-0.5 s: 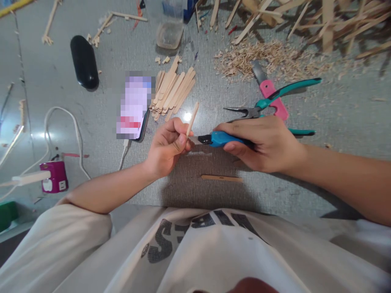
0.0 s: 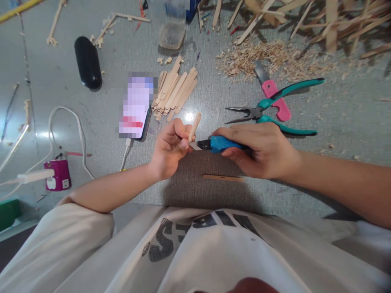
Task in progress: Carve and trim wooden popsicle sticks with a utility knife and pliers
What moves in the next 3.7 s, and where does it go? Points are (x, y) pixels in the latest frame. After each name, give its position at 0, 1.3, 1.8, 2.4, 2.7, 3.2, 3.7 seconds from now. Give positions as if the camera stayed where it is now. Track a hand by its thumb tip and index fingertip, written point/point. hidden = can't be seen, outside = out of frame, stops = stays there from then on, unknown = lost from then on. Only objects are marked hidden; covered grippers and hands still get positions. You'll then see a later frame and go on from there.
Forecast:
wooden popsicle stick: (194, 129) (191, 125) (193, 119) (196, 119) (197, 121) (199, 123) (199, 124)
left hand: (197, 145)/(183, 143) (192, 144)/(186, 162) (189, 140)/(185, 161) (185, 137)/(176, 158) (188, 140)/(176, 159) (185, 141)/(176, 159) (185, 141)/(176, 159)
right hand: (219, 153)/(209, 143) (219, 151)/(218, 141) (221, 148)/(216, 139) (222, 149)/(217, 138) (223, 150)/(221, 143) (225, 151)/(225, 146) (225, 152)/(225, 146)

